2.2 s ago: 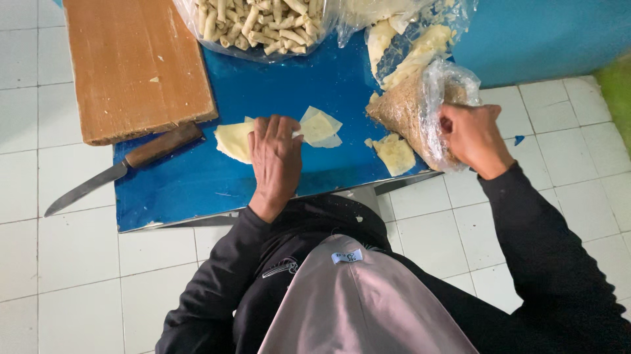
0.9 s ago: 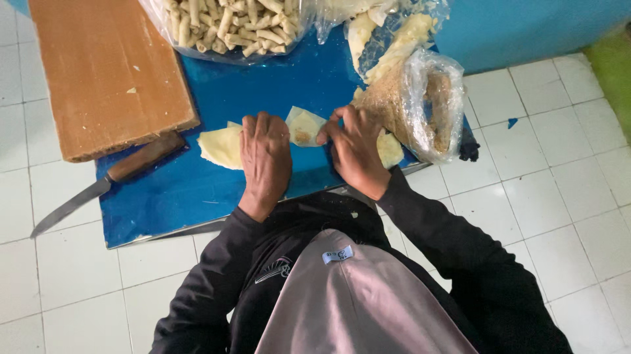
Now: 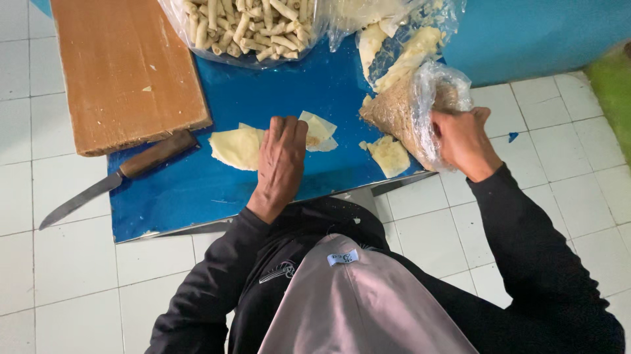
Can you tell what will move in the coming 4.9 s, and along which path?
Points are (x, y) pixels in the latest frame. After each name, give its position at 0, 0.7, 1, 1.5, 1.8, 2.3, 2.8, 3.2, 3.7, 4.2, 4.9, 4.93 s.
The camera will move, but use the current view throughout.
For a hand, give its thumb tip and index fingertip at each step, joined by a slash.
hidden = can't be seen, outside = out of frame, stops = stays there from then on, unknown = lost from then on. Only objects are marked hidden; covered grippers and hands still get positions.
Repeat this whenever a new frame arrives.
thin pastry wrapper: (317, 129) (318, 130) (319, 130) (320, 130) (317, 131) (318, 130) (316, 129) (317, 128) (317, 126) (316, 123) (318, 113) (318, 113)
left hand: (299, 144)/(302, 133) (304, 141)/(305, 129) (302, 143)/(306, 126) (312, 143)/(311, 126) (315, 154)/(316, 134) (309, 130)/(311, 130) (315, 132)/(311, 132) (313, 125)/(309, 127) (312, 129)/(311, 126) (310, 124)/(311, 119) (300, 161)/(308, 139) (300, 161)/(308, 139)
right hand: (431, 127)/(427, 126) (354, 167)/(333, 147) (340, 145)/(344, 140) (332, 151)/(328, 142) (327, 138)/(328, 136) (326, 134)/(321, 131) (321, 140)/(324, 134) (322, 135)/(324, 129) (322, 134)/(323, 128) (333, 132)/(320, 123) (328, 121)/(314, 111) (327, 121)/(314, 111)

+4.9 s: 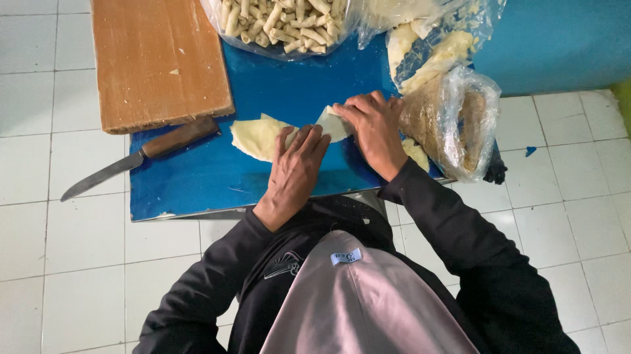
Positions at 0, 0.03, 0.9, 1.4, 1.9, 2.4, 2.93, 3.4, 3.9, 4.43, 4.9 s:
thin pastry wrapper: (338, 110) (338, 110) (332, 112) (325, 93) hidden hidden hidden hidden hidden hidden hidden
left hand: (315, 157)/(326, 135) (315, 157)/(326, 135) (330, 125)/(317, 96) (316, 89)/(312, 86) unknown
right hand: (347, 119)/(334, 108) (346, 119)/(334, 107) (344, 101)/(338, 104) (375, 100)/(372, 85) (445, 50)/(424, 53) (406, 82)/(409, 88) (350, 117)/(328, 108) (357, 121)/(326, 110) (426, 78)/(405, 74) (379, 101)/(394, 99) (487, 125)/(464, 121)

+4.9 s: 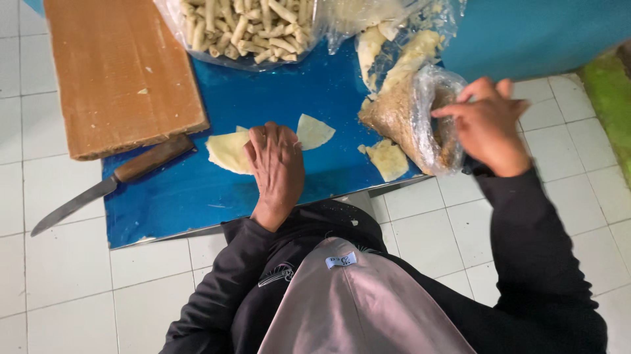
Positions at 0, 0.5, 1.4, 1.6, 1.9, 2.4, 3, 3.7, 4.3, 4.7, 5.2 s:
thin pastry wrapper: (314, 132) (314, 132) (304, 143) (305, 142) (305, 142) (304, 142) (305, 141) (305, 142) (303, 142) (302, 137) (303, 136)
left hand: (298, 146)/(293, 136) (292, 140)/(289, 134) (286, 153)/(277, 134) (290, 153)/(279, 133) (291, 149)/(282, 131) (294, 151)/(281, 128) (295, 145)/(292, 131) (305, 162)/(299, 137) (308, 163)/(303, 138) (298, 145)/(300, 142) (299, 139)/(297, 137)
right hand: (462, 119)/(441, 116) (455, 144)/(434, 148) (449, 151)/(436, 153) (458, 131)/(443, 143) (416, 101)/(400, 116) (332, 137)/(306, 138) (348, 144)/(314, 138) (330, 141)/(331, 137) (323, 149)/(313, 131) (312, 133)/(315, 130) (309, 147)/(309, 139)

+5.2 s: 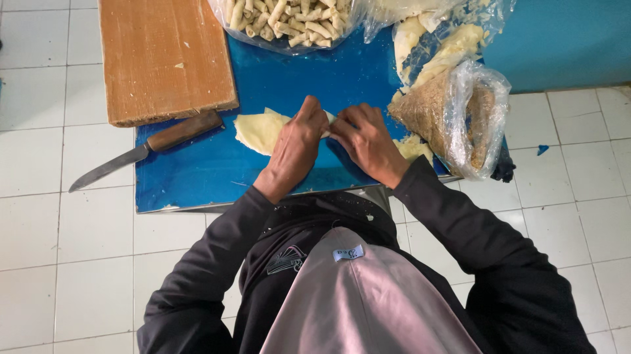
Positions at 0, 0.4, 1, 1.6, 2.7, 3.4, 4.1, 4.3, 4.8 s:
stack of pale yellow pastry wrappers: (261, 131) (261, 131) (261, 131) (261, 131) (278, 131) (288, 124) (290, 124) (290, 123) (298, 120)
thin pastry wrapper: hidden hidden hidden hidden hidden hidden (367, 81) (341, 107) (345, 101)
left hand: (324, 127)/(322, 126) (325, 133)/(328, 127) (316, 126)/(318, 116) (313, 117)/(318, 108) (264, 123)/(251, 122) (291, 118)/(280, 110) (279, 121)/(278, 114) (280, 122)/(282, 112) (300, 127)/(293, 117)
right hand: (333, 137)/(333, 128) (331, 137)/(336, 129) (331, 128)/(334, 121) (337, 117)/(334, 108) unknown

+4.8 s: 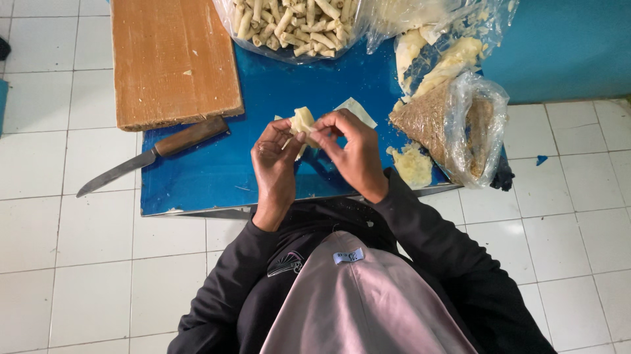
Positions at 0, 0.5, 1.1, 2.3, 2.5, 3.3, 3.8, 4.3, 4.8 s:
stack of pale yellow pastry wrappers: (302, 127) (302, 131) (292, 129) (311, 138) (312, 140) (268, 136) stops
thin pastry wrapper: hidden hidden hidden (325, 128) (332, 132) (350, 130) (350, 130) (348, 134) (348, 138)
left hand: (303, 134)/(296, 124) (284, 132)/(285, 124) (279, 131)/(278, 123) (320, 138)/(308, 130) (307, 137)/(297, 130) (305, 144)/(299, 129) (353, 139)/(340, 134) (338, 138)/(339, 138) (320, 134)/(327, 135)
right hand: (310, 135)/(318, 128) (364, 111)/(360, 111) (351, 143)/(348, 135) (340, 136)/(338, 130) (355, 126)/(349, 122) (361, 137)/(357, 133) (366, 132)/(367, 127) (362, 144)/(365, 141) (373, 142)/(369, 137)

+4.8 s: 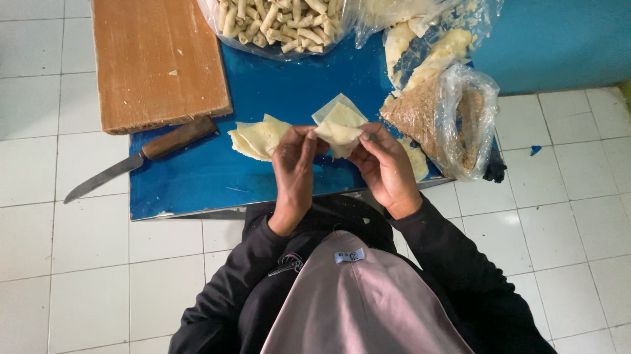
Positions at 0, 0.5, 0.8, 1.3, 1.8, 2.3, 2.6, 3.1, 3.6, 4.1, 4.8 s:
thin pastry wrapper: (340, 135) (358, 144) (354, 89) (344, 124) (346, 114) stops
thin pastry wrapper: hidden (282, 136) (282, 136) (303, 138) (340, 133) stops
left hand: (312, 131)/(319, 132) (271, 128)/(282, 139) (276, 128)/(281, 140) (302, 134)/(306, 129) (332, 143)/(332, 117) (342, 166)/(341, 141) (344, 167)/(341, 141) (346, 167)/(340, 142) (349, 170)/(339, 141) stops
right hand: (366, 137)/(361, 133) (365, 134)/(362, 132) (360, 95)/(353, 89) (348, 149)/(336, 140) (352, 138)/(352, 117) (420, 79)/(402, 76) (420, 74)/(401, 74) (411, 82)/(393, 93) (371, 124)/(347, 108) (379, 113)/(335, 100) (381, 111)/(342, 93)

